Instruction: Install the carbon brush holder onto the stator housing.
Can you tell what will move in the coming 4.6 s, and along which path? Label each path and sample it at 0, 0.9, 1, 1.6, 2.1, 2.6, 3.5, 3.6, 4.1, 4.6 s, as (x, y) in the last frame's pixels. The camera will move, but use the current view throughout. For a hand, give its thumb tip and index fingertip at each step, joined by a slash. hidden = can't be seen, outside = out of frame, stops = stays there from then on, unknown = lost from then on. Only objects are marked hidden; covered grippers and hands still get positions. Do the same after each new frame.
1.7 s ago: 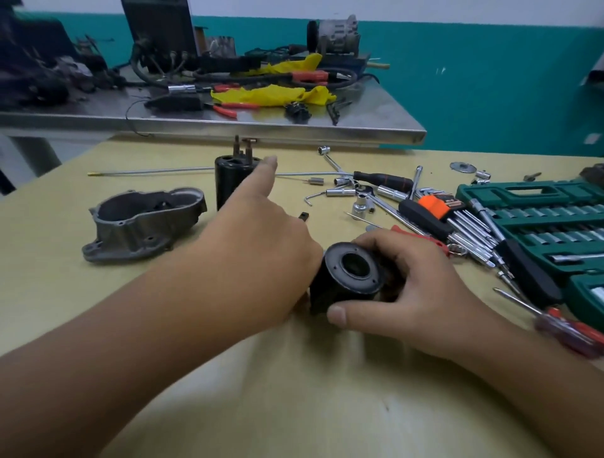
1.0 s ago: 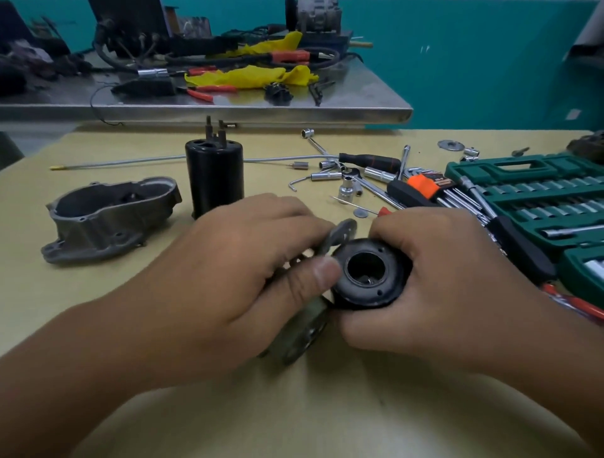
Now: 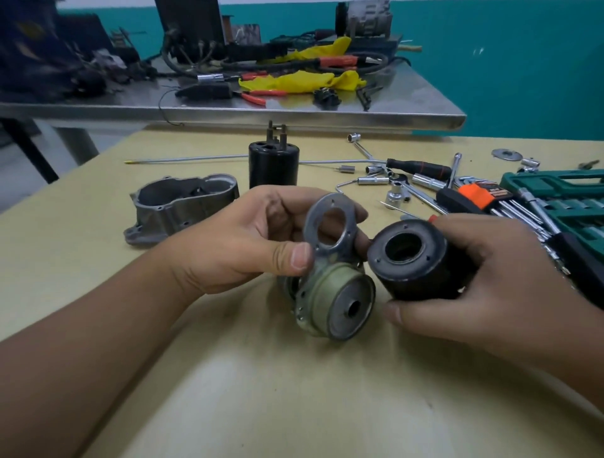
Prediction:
black cylindrical solenoid: (417, 262) (427, 259) (434, 256) (389, 267) (403, 267) (394, 284) (364, 256) (364, 254) (370, 275) (349, 266)
pinion shaft assembly with metal mounting plate: (330, 279) (355, 322) (359, 321) (346, 269) (335, 223) (325, 217) (314, 188) (310, 183) (323, 191) (305, 188)
left hand: (334, 252)/(361, 222) (408, 281)/(421, 242) (409, 269)/(426, 240) (401, 263)/(390, 244) (376, 247)/(323, 281) (364, 215)/(358, 221) (377, 226)/(323, 178) (367, 214)/(320, 176) (373, 242)/(334, 183) (350, 239)/(316, 171)
right hand: (393, 317)/(402, 274) (384, 326)/(418, 259) (393, 324)/(413, 259) (345, 309)/(369, 240) (364, 285)/(398, 239) (360, 302)/(397, 239) (423, 308)/(400, 270) (429, 288)/(410, 267) (402, 290)/(416, 289) (388, 264)/(387, 267)

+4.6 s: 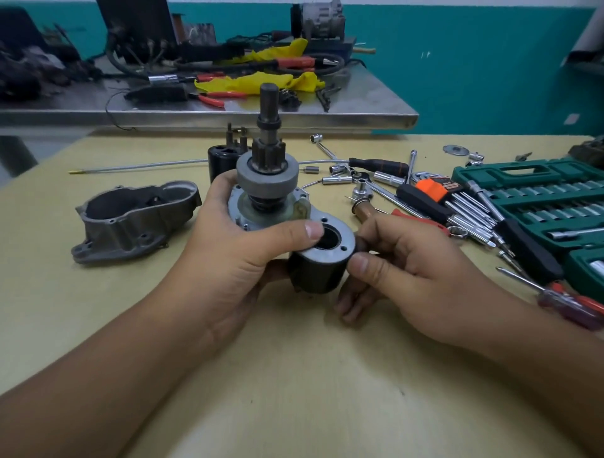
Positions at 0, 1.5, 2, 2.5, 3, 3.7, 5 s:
black cylindrical solenoid: (318, 267) (308, 273) (310, 269) (298, 267) (301, 265) (305, 250) (304, 253)
pinion shaft assembly with metal mounting plate: (268, 192) (258, 194) (270, 201) (268, 199) (273, 197) (256, 183) (266, 180)
left hand: (316, 241)/(279, 174) (303, 260)/(259, 173) (319, 280)/(260, 177) (327, 276)/(260, 177) (333, 271)/(262, 175) (326, 245)/(251, 165) (299, 220)/(260, 177)
right hand: (355, 262)/(354, 265) (353, 237)/(359, 246) (306, 239)/(321, 254) (308, 242)/(317, 258) (304, 248)/(320, 256) (291, 208)/(306, 218) (307, 202)/(312, 217)

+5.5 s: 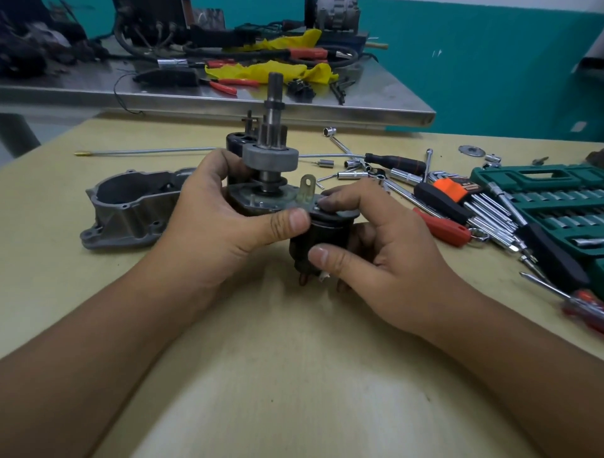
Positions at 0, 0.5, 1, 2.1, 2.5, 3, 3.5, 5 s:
black cylindrical solenoid: (319, 242) (322, 237) (322, 234) (301, 235) (298, 236) (298, 236) (303, 236) (304, 239)
pinion shaft assembly with metal mounting plate: (271, 175) (271, 171) (240, 144) (239, 146) (247, 154) (243, 160) (251, 173) (255, 174)
small silver screw: hidden (316, 203) (290, 166) (292, 164) (298, 178) (291, 191) (298, 206) (302, 212)
left hand: (307, 220)/(264, 172) (296, 233)/(266, 177) (265, 189)/(230, 155) (280, 192)/(233, 156) (273, 198)/(240, 162) (263, 212)/(238, 169) (270, 225)/(242, 180) (276, 222)/(243, 181)
right hand: (312, 249)/(323, 211) (321, 247)/(319, 197) (325, 262)/(336, 200) (314, 248)/(293, 220) (304, 263)/(287, 216) (306, 256)/(290, 223) (315, 245)/(305, 184) (315, 252)/(303, 203)

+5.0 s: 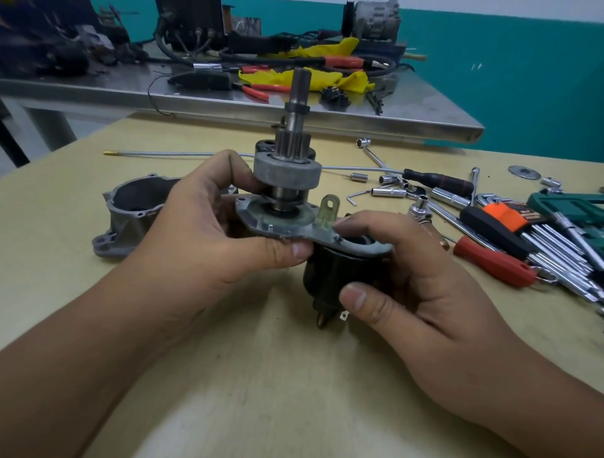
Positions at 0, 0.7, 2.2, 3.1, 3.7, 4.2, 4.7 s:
black cylindrical solenoid: (340, 274) (340, 273) (342, 269) (333, 270) (328, 277) stops
pinion shaft assembly with metal mounting plate: (286, 190) (290, 184) (260, 151) (276, 162) (277, 187) (265, 196) (265, 195)
small silver screw: (337, 239) (339, 234) (318, 187) (334, 203) (328, 229) stops
left hand: (307, 250)/(270, 197) (306, 244)/(277, 191) (288, 202)/(229, 162) (289, 218)/(244, 175) (301, 231)/(251, 197) (294, 247)/(240, 211) (287, 251)/(231, 220)
right hand: (351, 290)/(341, 230) (348, 288)/(343, 230) (348, 299)/(346, 249) (347, 297)/(331, 259) (345, 296)/(325, 251) (346, 292)/(326, 254) (343, 293)/(334, 244)

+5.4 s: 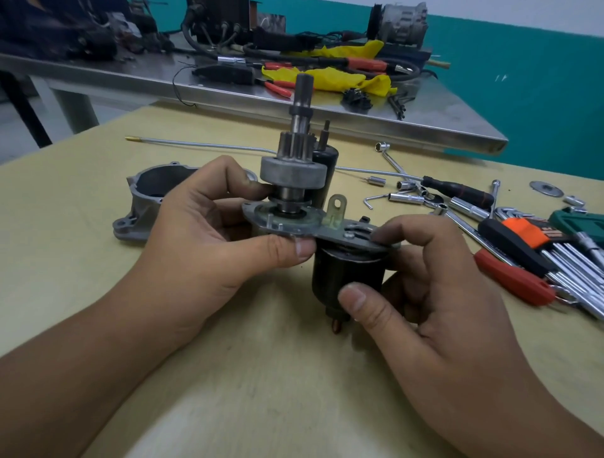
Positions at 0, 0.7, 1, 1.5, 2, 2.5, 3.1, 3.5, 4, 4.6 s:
black cylindrical solenoid: (346, 278) (350, 276) (351, 280) (353, 288) (353, 297) (354, 295) (355, 296) (359, 289) (366, 297) (364, 304)
pinion shaft assembly with metal mounting plate: (292, 191) (294, 191) (294, 193) (292, 201) (272, 214) (259, 218) (262, 219) (265, 222) (283, 223) (273, 235)
small silver screw: (348, 235) (351, 239) (355, 244) hidden hidden hidden hidden (340, 247) (361, 252) (359, 266)
left hand: (312, 253)/(261, 208) (315, 251)/(263, 210) (318, 254)/(269, 210) (307, 267)/(264, 214) (324, 284)/(312, 184) (313, 298)/(309, 212) (321, 295)/(308, 205) (336, 267)/(311, 219) (331, 244)/(316, 218) (332, 273)/(321, 231)
right hand: (347, 303)/(373, 244) (353, 286)/(350, 228) (354, 291)/(351, 237) (357, 298)/(350, 246) (357, 306)/(340, 250) (361, 305)/(338, 241) (363, 306)/(345, 243) (370, 315)/(381, 216) (379, 318)/(406, 213) (384, 315)/(377, 241)

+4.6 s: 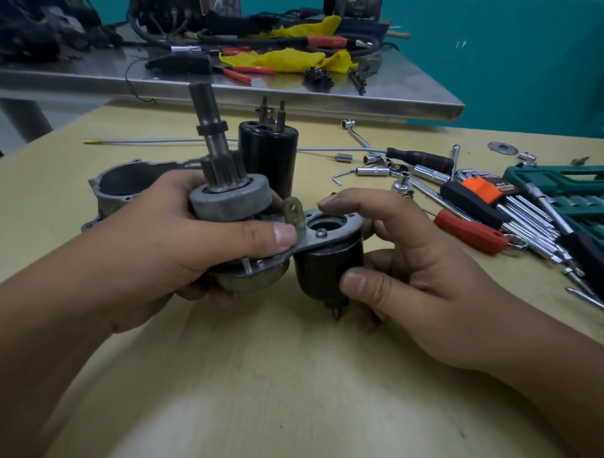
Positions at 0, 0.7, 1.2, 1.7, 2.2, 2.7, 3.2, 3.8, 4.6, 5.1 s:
black cylindrical solenoid: (329, 267) (332, 266) (331, 267) (330, 270) (332, 267) (334, 271) (328, 283) (339, 279) (338, 275) (353, 253)
pinion shaft assembly with metal mounting plate: (237, 214) (237, 214) (235, 215) (226, 227) (227, 224) (237, 224) (236, 214) (257, 206) (280, 193) (209, 149)
small silver screw: (321, 233) (320, 233) (311, 234) (305, 242) (306, 238) (316, 241) hidden hidden hidden hidden
left hand: (293, 241)/(285, 207) (282, 241)/(281, 211) (282, 242)/(279, 220) (289, 257)/(280, 224) (279, 255)/(275, 228) (291, 258)/(285, 234) (283, 262)/(283, 209) (305, 252)/(296, 186) (308, 232)/(300, 151) (247, 170)/(224, 110)
right hand: (350, 276)/(332, 208) (346, 278)/(343, 204) (344, 275)/(330, 207) (347, 276)/(340, 200) (344, 280)/(339, 204) (332, 288)/(316, 200) (311, 309)/(312, 235) (307, 308)/(330, 248) (311, 312)/(341, 266) (326, 282)/(342, 223)

